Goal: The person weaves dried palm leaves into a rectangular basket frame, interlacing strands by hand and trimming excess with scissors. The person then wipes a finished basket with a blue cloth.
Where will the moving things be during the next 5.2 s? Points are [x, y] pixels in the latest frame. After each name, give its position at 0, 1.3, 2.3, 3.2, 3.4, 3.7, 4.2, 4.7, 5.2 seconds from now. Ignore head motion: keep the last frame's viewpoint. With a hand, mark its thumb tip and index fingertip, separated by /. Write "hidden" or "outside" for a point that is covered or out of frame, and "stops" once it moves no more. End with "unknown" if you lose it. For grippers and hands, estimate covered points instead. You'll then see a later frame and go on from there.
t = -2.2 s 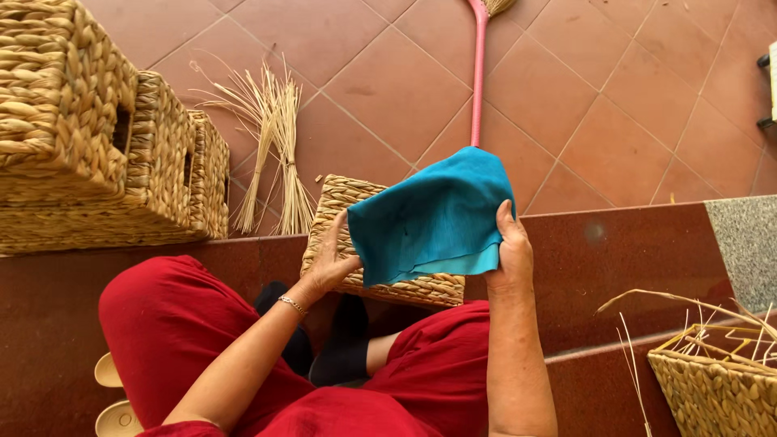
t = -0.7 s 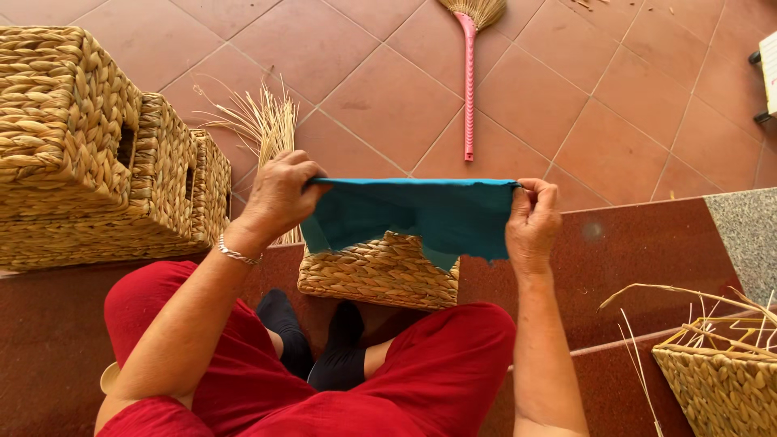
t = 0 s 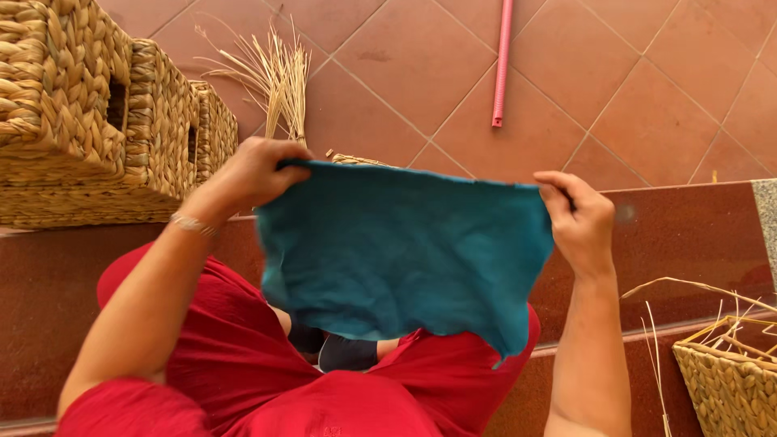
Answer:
blue cloth: [403, 252] [391, 248] [402, 230] [378, 228] [396, 228] [385, 232] [378, 230] [366, 229] [344, 229]
left hand: [306, 175]/[310, 162] [323, 216]/[313, 208] [327, 232]/[299, 214] [330, 240]/[320, 232] [348, 250]/[340, 252] [351, 252]/[342, 256] [351, 251]/[343, 255] [350, 249]/[342, 253] [342, 252]/[344, 239]
right hand: [546, 187]/[543, 180] [467, 259]/[474, 246] [494, 230]/[494, 227] [435, 247]/[454, 238] [452, 239]/[458, 228] [410, 245]/[414, 231] [412, 233]/[426, 228] [381, 242]/[401, 222] [348, 261]/[358, 233]

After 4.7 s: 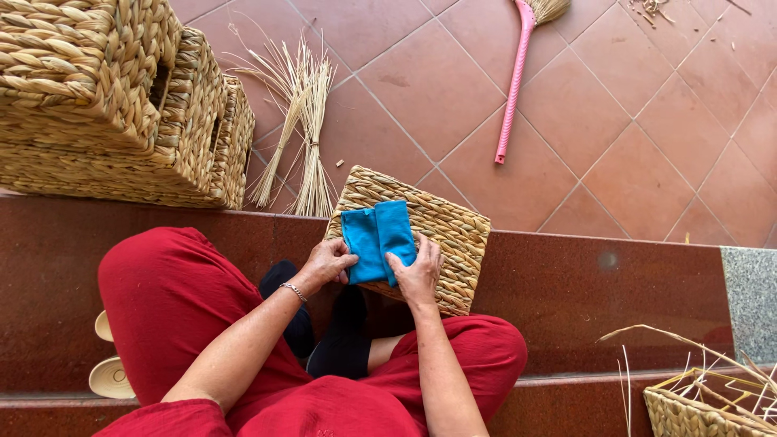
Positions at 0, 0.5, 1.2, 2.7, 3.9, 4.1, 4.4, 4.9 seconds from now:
blue cloth: [378, 240] [357, 237] [496, 263] [560, 255] [521, 239] [513, 242] [402, 241] [385, 234]
small finished woven basket: [408, 240] [408, 240] [401, 244] [457, 260] [458, 246] stops
left hand: [358, 258]/[350, 260] [350, 259]/[353, 247] [363, 207]/[342, 191] [379, 249]/[370, 231] [397, 284]/[376, 226] [396, 283]/[379, 226] [394, 282]/[387, 238] [391, 281]/[381, 226]
right hand: [390, 256]/[412, 240] [357, 269]/[372, 244] [496, 261]/[495, 254] [549, 277]/[560, 257] [513, 270]/[518, 243] [501, 273]/[511, 246] [433, 277]/[426, 252] [404, 275]/[404, 248]

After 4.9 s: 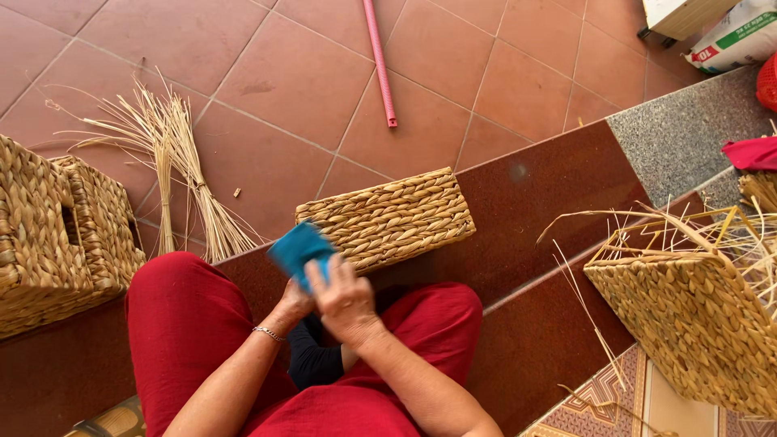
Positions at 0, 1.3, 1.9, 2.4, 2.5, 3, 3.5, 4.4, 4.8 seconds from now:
blue cloth: [302, 252] [349, 232] [392, 200] [472, 198] [494, 210] [497, 224] [356, 283] [393, 202] [310, 287]
small finished woven basket: [386, 222] [392, 225] [389, 227] [387, 226] [389, 224] [389, 226] [370, 242] [337, 278] [348, 269]
left hand: [338, 287]/[305, 240] [342, 276]/[309, 239] [346, 282]/[305, 239] [342, 270]/[312, 239] [345, 269]/[314, 240] [326, 285]/[316, 257] [301, 204]/[297, 187] [275, 247]/[282, 263] [265, 237]/[280, 259]
right hand: [340, 282]/[327, 258] [377, 261]/[367, 239] [402, 232]/[398, 208] [481, 227]/[478, 202] [490, 229]/[494, 206] [502, 248]/[503, 220] [402, 315]/[377, 289] [409, 239]/[397, 212] [357, 312]/[336, 287]

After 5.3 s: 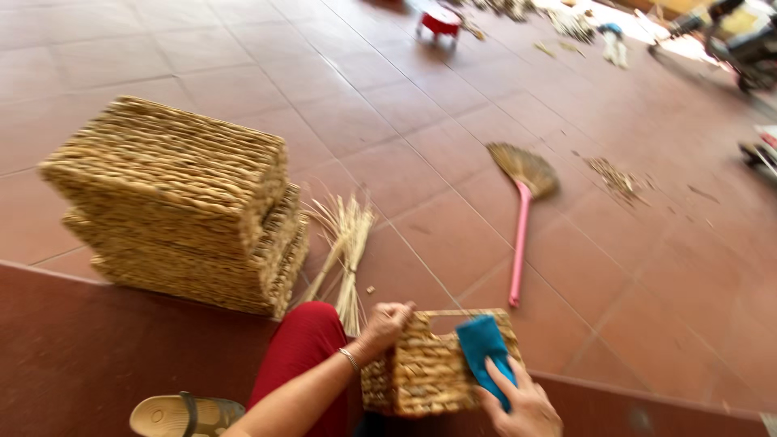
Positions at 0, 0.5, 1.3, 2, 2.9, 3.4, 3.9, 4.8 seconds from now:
blue cloth: [486, 352] [481, 358] [429, 356] [420, 372] [420, 370] [484, 333] [531, 339] [465, 323]
small finished woven basket: [437, 362] [443, 362] [455, 365] [462, 371] [449, 345] [446, 363] [441, 351] [442, 347]
left hand: [412, 306]/[409, 325] [423, 311]/[421, 327] [414, 298]/[423, 327] [421, 311]/[418, 330] [409, 297]/[408, 310] [403, 293]/[415, 324] [412, 302]/[414, 317] [410, 295]/[413, 308]
right hand: [480, 388]/[490, 346] [459, 364]/[463, 328] [417, 399]/[406, 365] [419, 420]/[419, 384] [429, 424]/[428, 377] [457, 361]/[474, 335] [509, 356]/[531, 332] [464, 358]/[490, 325]

